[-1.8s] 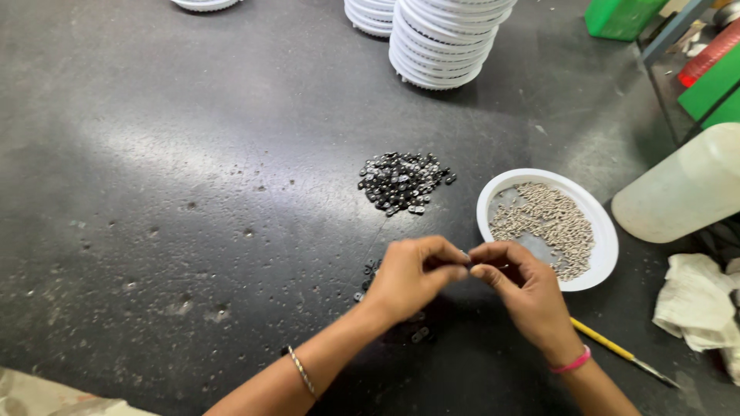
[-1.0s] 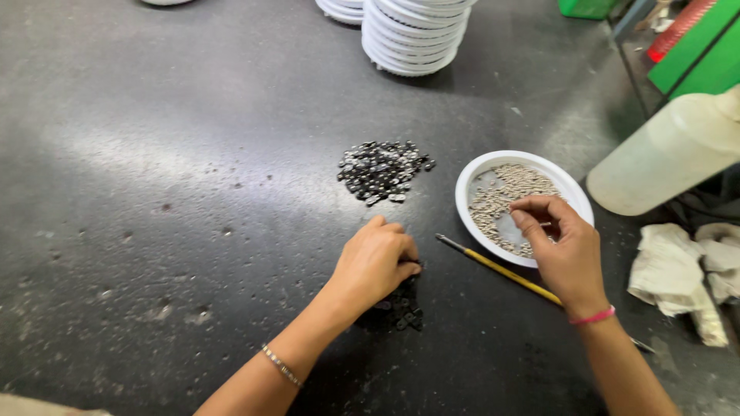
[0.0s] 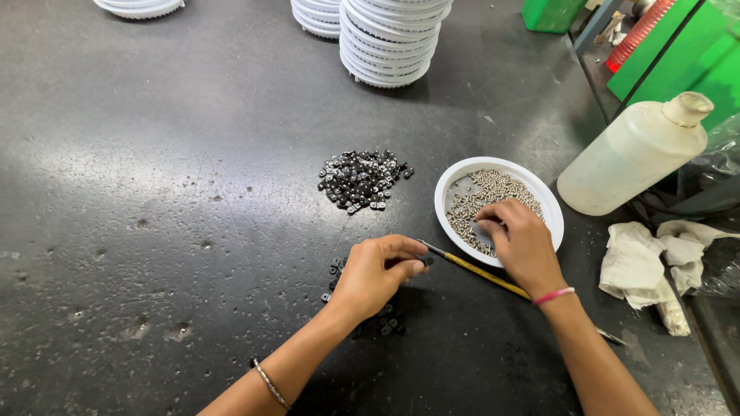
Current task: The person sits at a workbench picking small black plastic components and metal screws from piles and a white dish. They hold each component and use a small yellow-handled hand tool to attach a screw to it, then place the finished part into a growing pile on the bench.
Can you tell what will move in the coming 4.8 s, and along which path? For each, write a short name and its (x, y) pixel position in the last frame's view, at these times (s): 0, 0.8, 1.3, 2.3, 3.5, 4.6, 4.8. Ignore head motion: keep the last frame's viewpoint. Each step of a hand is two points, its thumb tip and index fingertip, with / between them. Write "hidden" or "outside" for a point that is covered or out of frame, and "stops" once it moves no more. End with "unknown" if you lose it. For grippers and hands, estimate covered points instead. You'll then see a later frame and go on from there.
small black plastic component: (427, 261) (432, 255) (435, 257) (420, 241) (427, 241) (443, 260) (440, 256)
left hand: (417, 264)/(422, 249) (427, 262)/(424, 257) (429, 265)/(429, 258) (414, 243)/(409, 239) (420, 249)/(426, 241) (437, 268)/(437, 257) (433, 262)/(432, 253)
right hand: (481, 221)/(479, 216) (445, 258)/(442, 253) (446, 259)/(445, 251) (482, 222)/(474, 207) (481, 224)/(480, 217) (458, 261)/(445, 252) (450, 257)/(443, 245)

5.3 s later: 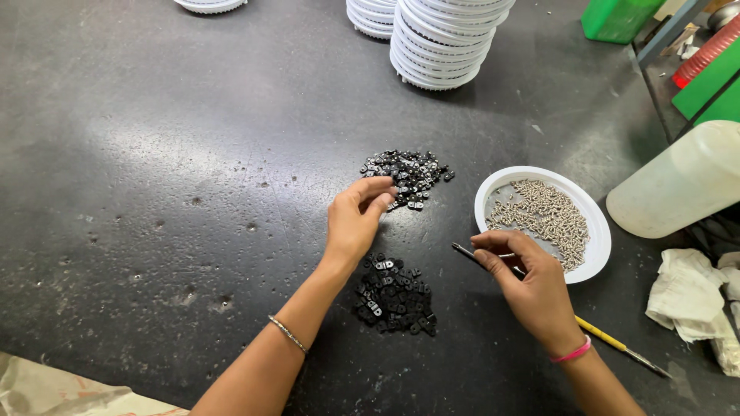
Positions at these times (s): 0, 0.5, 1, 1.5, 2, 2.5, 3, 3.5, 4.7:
small black plastic component: hidden hidden (434, 241) (453, 251) (461, 255) (451, 243) (450, 244) (451, 248) (473, 269)
small metal screw: hidden hidden hidden hidden (463, 269) (470, 342) hidden hidden hidden
left hand: (392, 197)/(392, 181) (413, 277)/(407, 265) (430, 250)/(424, 239) (448, 258)/(448, 246) (454, 261)/(451, 257) (445, 249)/(442, 243) (444, 250)/(441, 243) (446, 255)/(443, 246) (465, 278)/(465, 269)
right hand: (480, 256)/(478, 242) (515, 237)/(513, 228) (537, 250)/(534, 243) (510, 243)/(510, 236) (480, 260)/(478, 254) (479, 321)/(471, 307) (480, 355)/(462, 340) (470, 318)/(469, 311) (486, 272)/(480, 261)

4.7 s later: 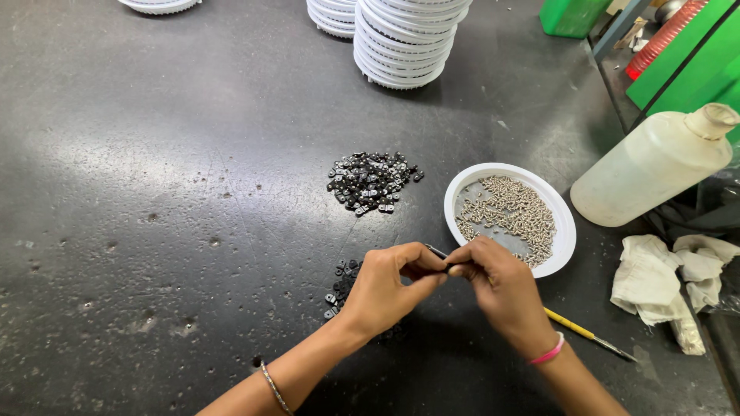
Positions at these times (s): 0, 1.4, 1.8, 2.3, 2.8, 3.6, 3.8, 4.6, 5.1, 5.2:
small black plastic component: (447, 268) (436, 252) (438, 255) (437, 255) (436, 254) (436, 256) (435, 255) (441, 262) (445, 269) (445, 269)
left hand: (440, 278)/(440, 269) (430, 257)/(434, 253) (433, 259)/(435, 255) (432, 260)/(435, 256) (431, 261)/(433, 255) (431, 262)/(434, 256) (431, 263)/(433, 253) (434, 270)/(435, 264) stops
right hand: (460, 270)/(454, 260) (501, 228)/(500, 224) (493, 231)/(489, 222) (493, 229)/(494, 226) (498, 229)/(496, 224) (492, 233)/(493, 229) (481, 233)/(479, 224) (452, 264)/(450, 256) (465, 270)/(450, 261) (464, 271)/(449, 261)

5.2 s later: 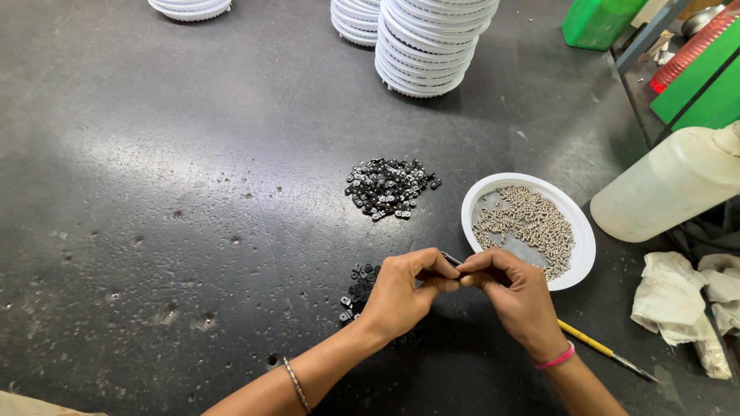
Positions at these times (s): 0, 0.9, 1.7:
left hand: (450, 283)/(453, 275) (376, 199)/(369, 176) (360, 212)/(360, 178)
right hand: (478, 280)/(463, 270) (456, 278)/(452, 267) (474, 347)/(453, 325)

